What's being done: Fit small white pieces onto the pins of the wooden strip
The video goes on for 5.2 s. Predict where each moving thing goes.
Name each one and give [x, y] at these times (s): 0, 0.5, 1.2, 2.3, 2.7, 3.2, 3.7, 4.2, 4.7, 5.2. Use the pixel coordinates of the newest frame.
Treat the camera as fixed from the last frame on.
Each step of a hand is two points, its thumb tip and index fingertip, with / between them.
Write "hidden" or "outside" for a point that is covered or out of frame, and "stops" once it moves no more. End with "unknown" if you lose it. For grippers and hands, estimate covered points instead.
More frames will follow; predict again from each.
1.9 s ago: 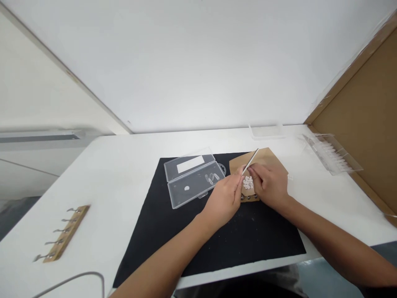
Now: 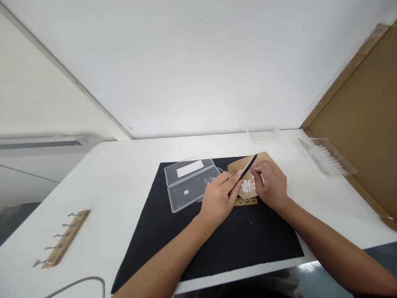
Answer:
black nail file: [244, 173] [242, 176] [238, 171] [214, 160] stops
clear artificial nail tip: [251, 169] [245, 174] [247, 173] [244, 183] [247, 187] [245, 188] hidden hidden hidden hidden
left hand: [241, 181]/[244, 171] [241, 182]/[244, 174] [235, 177]/[236, 168] [242, 181]/[245, 180] [247, 187]/[243, 179] [248, 191]/[229, 159] [237, 189]/[242, 187] [235, 190]/[236, 193] [226, 176]/[232, 173] [232, 180]/[234, 176]
right hand: [254, 169]/[253, 173] [248, 172]/[250, 179] [248, 172]/[251, 177] [246, 185]/[254, 190] [246, 188]/[254, 192] [242, 194]/[247, 185] [243, 205]/[246, 191] [243, 214]/[247, 197] [238, 209]/[242, 194] [236, 210]/[242, 195]

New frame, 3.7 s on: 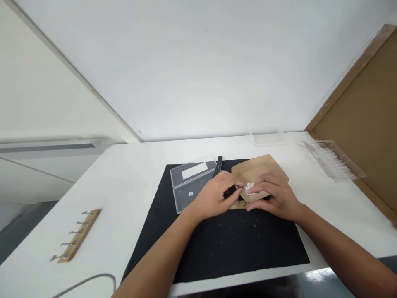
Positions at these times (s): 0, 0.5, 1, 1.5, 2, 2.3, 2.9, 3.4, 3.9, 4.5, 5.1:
left hand: [241, 191]/[245, 189] [239, 192]/[239, 195] [230, 178]/[236, 176] [235, 182]/[238, 178] [234, 180]/[236, 177] [220, 169]/[219, 166] [208, 173]/[209, 173] [219, 183]/[218, 186] [219, 178]/[218, 183] [223, 178]/[223, 177] [223, 175]/[224, 171]
right hand: [247, 208]/[249, 193] [247, 217]/[251, 200] [241, 212]/[245, 196] [240, 213]/[245, 197] [240, 211]/[246, 198] [249, 195]/[247, 195] [245, 202]/[248, 204] [247, 200]/[246, 199] [258, 185]/[257, 187] [260, 183]/[259, 185] [263, 181]/[257, 183]

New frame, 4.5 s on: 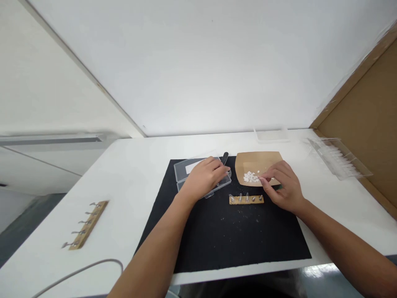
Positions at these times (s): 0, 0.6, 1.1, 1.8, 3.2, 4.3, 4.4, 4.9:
clear artificial nail tip: [259, 177] [264, 176] [264, 176] [270, 174] [255, 187] stops
left hand: [226, 173]/[226, 173] [226, 171]/[227, 166] [226, 171]/[225, 170] [228, 177]/[223, 177] [255, 187]/[251, 189] [258, 198]/[261, 194] [258, 197]/[260, 193] [254, 194]/[258, 191]
right hand: [263, 179]/[262, 181] [267, 176]/[261, 179] [266, 178]/[261, 180] [274, 172]/[270, 177] [251, 190]/[252, 188] [256, 193]/[258, 190] [256, 193]/[259, 191] [255, 195]/[253, 187]

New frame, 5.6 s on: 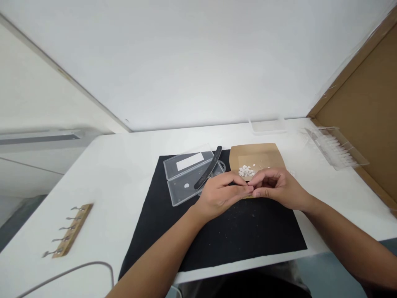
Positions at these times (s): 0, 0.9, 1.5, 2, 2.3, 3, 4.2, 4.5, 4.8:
black nail file: [210, 169] [210, 169] [210, 169] [210, 169] [210, 169] [210, 169] [236, 159] [245, 167] [244, 166]
clear artificial nail tip: [252, 189] [252, 185] [251, 179] [267, 205] stops
clear artificial nail tip: [250, 187] [251, 185] [245, 180] [240, 179] [246, 180] [250, 181] [254, 169] [255, 165] [250, 166]
left hand: [250, 192]/[252, 193] [248, 192]/[254, 191] [243, 183]/[246, 180] [239, 182]/[239, 179] [245, 182]/[245, 180] [249, 183]/[248, 182] [230, 166]/[231, 160] [241, 172]/[241, 168] [241, 170]/[243, 169]
right hand: [252, 198]/[249, 188] [253, 193]/[249, 186] [254, 184]/[249, 180] [274, 211]/[264, 200] [263, 189]/[260, 178] [253, 183]/[250, 182] [256, 170]/[258, 172] [256, 166]/[259, 168] [251, 167]/[254, 170]

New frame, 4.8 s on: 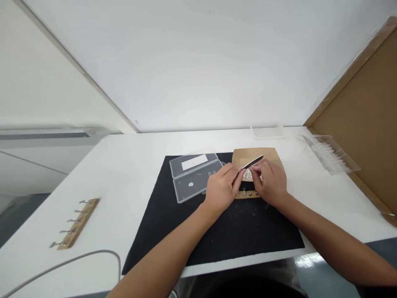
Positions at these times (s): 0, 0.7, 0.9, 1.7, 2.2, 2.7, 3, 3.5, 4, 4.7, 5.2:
clear artificial nail tip: [251, 167] [249, 168] [253, 163] [252, 161] [258, 162] [259, 164] [259, 161] [249, 167] [251, 163] [258, 162] [253, 166]
right hand: [252, 168]/[255, 172] [251, 166]/[256, 172] [253, 164]/[257, 170] [251, 165]/[255, 171] [260, 164]/[262, 167] [259, 165]/[262, 167] [259, 163]/[262, 166] [250, 166]/[254, 171] [252, 163]/[257, 168] [258, 164]/[261, 164] [255, 168]/[256, 169]

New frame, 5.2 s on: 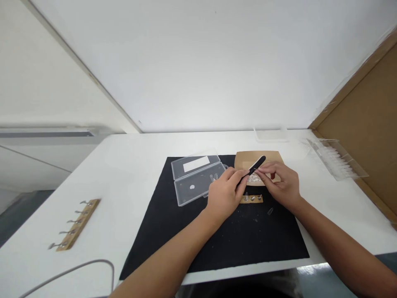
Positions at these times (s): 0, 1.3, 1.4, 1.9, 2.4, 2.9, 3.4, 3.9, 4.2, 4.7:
clear artificial nail tip: [257, 170] [251, 177] [251, 177] [255, 172] [255, 174] [257, 172] [258, 173] [256, 173] [258, 175] [255, 181]
right hand: [258, 172]/[260, 173] [252, 180]/[252, 181] [253, 178]/[254, 180] [258, 173]/[261, 178] [257, 176]/[260, 180] [261, 172]/[263, 176] [261, 174]/[264, 177] [259, 174]/[263, 179] [259, 174]/[264, 181] [256, 180]/[261, 186]

